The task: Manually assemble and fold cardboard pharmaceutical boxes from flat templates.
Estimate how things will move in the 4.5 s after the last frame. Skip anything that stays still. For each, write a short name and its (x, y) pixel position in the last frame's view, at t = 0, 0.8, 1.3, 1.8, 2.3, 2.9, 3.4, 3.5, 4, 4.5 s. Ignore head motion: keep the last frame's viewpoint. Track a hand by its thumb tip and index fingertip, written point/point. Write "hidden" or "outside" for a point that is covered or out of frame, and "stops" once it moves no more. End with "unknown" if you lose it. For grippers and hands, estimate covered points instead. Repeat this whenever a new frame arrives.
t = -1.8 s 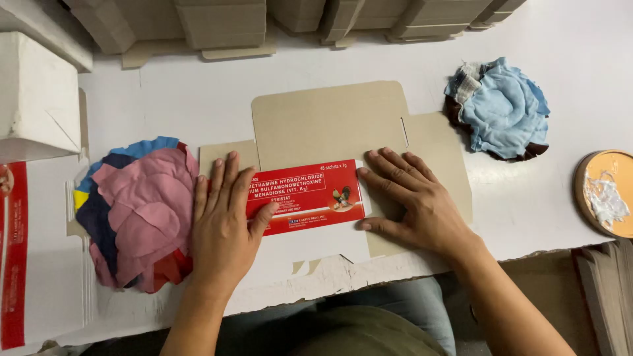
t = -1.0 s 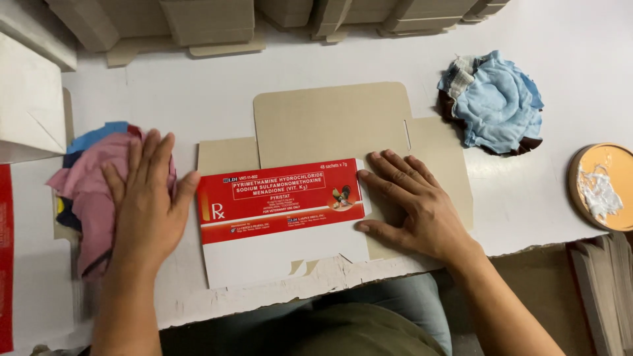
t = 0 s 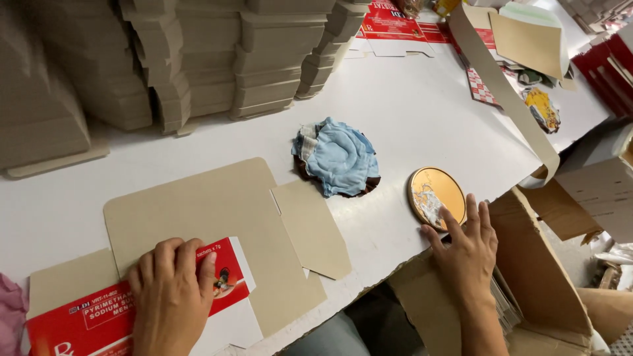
red and white medicine box template: (203, 259) (218, 265) (217, 266) (218, 265) (217, 266) (218, 267) (215, 269) (212, 274) (210, 267) (217, 267)
left hand: (213, 259)/(199, 245) (221, 252)/(207, 242) (225, 253)/(214, 237) (225, 254)/(216, 237) (224, 253)/(212, 238) (226, 254)/(215, 238) (220, 259)/(210, 243) (219, 263)/(207, 248) (227, 260)/(211, 244) (230, 257)/(212, 242)
right hand: (424, 231)/(443, 210) (397, 215)/(413, 190) (267, 261)/(236, 239) (266, 263)/(230, 239) (298, 304)/(258, 287) (296, 306)/(262, 287) (343, 234)/(353, 201) (361, 223)/(375, 191) (426, 227)/(443, 205) (413, 216)/(427, 197)

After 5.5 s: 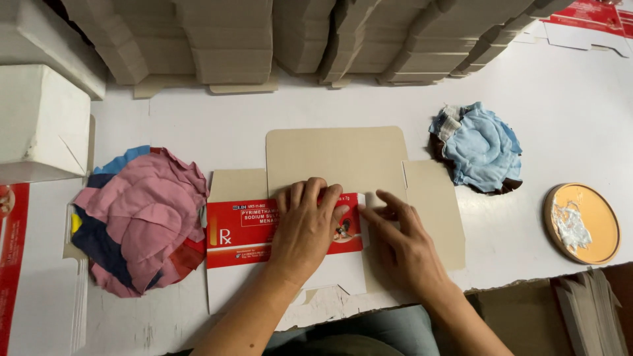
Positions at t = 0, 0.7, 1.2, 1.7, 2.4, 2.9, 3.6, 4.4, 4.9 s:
left hand: (347, 208)/(338, 188) (349, 207)/(337, 189) (342, 210)/(340, 197) (341, 209)/(340, 196) (344, 215)/(340, 196) (362, 233)/(351, 188) (368, 242)/(355, 191) (362, 239)/(350, 185) (308, 206)/(298, 166)
right hand: (382, 233)/(364, 204) (412, 260)/(407, 241) (470, 236)/(494, 193) (387, 226)/(387, 191) (343, 260)/(375, 184) (374, 221)/(377, 174) outside (591, 75)/(599, 16) (377, 262)/(379, 203)

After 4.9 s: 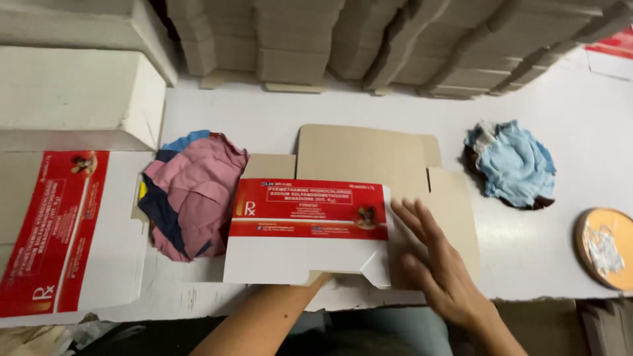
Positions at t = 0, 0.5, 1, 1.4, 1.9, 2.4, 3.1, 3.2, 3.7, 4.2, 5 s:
red and white medicine box template: (356, 203) (360, 212) (366, 217) (365, 217) (356, 215) (356, 212) (357, 214) (361, 213) (369, 216) stops
left hand: (344, 202)/(335, 166) (244, 153)/(257, 138) (319, 223)/(303, 196) (322, 230)/(305, 200) (374, 206)/(368, 188) (380, 209)/(362, 193) (379, 211)/(365, 197) (381, 209)/(371, 192) stops
right hand: (405, 263)/(412, 205) (405, 247)/(418, 196) (389, 260)/(410, 199) (387, 265)/(413, 197) (395, 258)/(422, 203) (574, 269)/(615, 256) (581, 265)/(619, 252) (574, 254)/(602, 237) (403, 235)/(399, 201) (394, 230)/(391, 195) (400, 281)/(398, 250)

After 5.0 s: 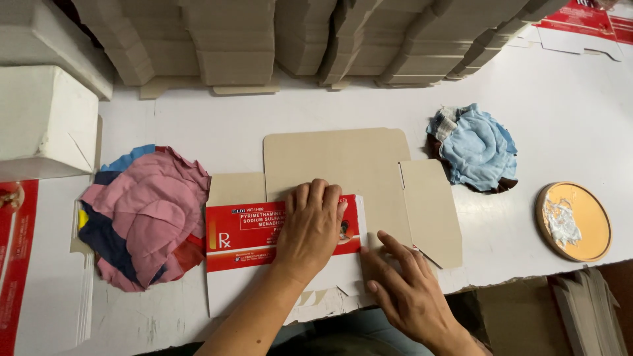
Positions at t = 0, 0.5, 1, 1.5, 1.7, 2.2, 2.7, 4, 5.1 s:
left hand: (347, 204)/(336, 196) (344, 204)/(338, 194) (342, 208)/(337, 193) (345, 209)/(336, 198) (346, 209)/(336, 198) (363, 241)/(352, 195) (368, 239)/(357, 193) (227, 187)/(231, 162) (350, 203)/(336, 201)
right hand: (371, 281)/(367, 250) (466, 235)/(489, 203) (381, 230)/(390, 182) (359, 227)/(367, 183) (340, 258)/(362, 185) (381, 219)/(385, 166) outside (355, 259)/(380, 187) (487, 230)/(534, 207)

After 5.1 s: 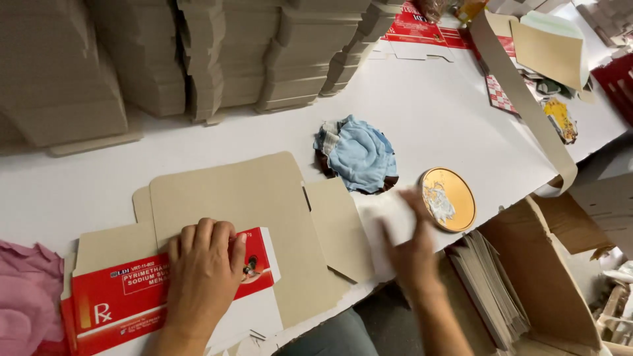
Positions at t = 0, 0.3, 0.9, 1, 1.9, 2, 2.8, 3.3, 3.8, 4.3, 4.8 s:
left hand: (244, 239)/(230, 241) (243, 241)/(229, 228) (247, 238)/(232, 232) (246, 236)/(231, 232) (243, 237)/(231, 231) (243, 237)/(232, 231) (244, 236)/(233, 231) (243, 236)/(232, 232) (243, 239)/(232, 230) (242, 239)/(229, 233) (255, 253)/(231, 235)
right hand: (379, 224)/(405, 194) (431, 227)/(450, 205) (430, 223)/(450, 207) (428, 221)/(451, 203) (269, 262)/(256, 229) (267, 261)/(254, 226) (284, 312)/(272, 279) (284, 314)/(277, 281) (358, 244)/(375, 204) (277, 255)/(265, 221) (255, 293)/(266, 208)

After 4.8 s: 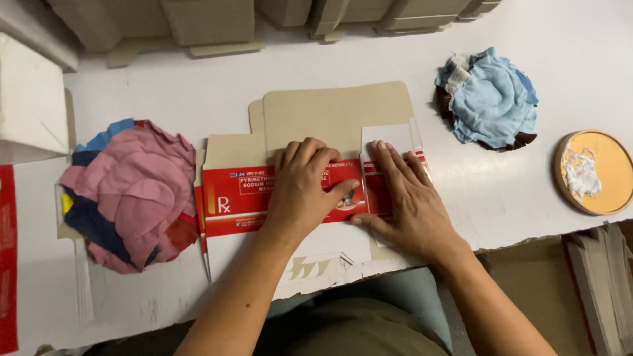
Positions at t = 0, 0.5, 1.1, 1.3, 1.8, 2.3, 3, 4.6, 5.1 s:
red and white medicine box template: (337, 182) (338, 183) (335, 184) (336, 184) (333, 181) (336, 184) (335, 184) (319, 194) hidden
left hand: (357, 186)/(337, 162) (357, 189)/(338, 163) (355, 185)/(335, 160) (355, 185)/(338, 159) (379, 242)/(360, 191) (283, 190)/(252, 148) (300, 205)/(261, 152) (363, 201)/(345, 153) (303, 177)/(289, 142)
right hand: (350, 223)/(381, 142) (351, 230)/(384, 143) (349, 222)/(379, 145) (353, 213)/(378, 148) (377, 189)/(383, 143) (351, 212)/(383, 139) (348, 226)/(382, 137) unknown

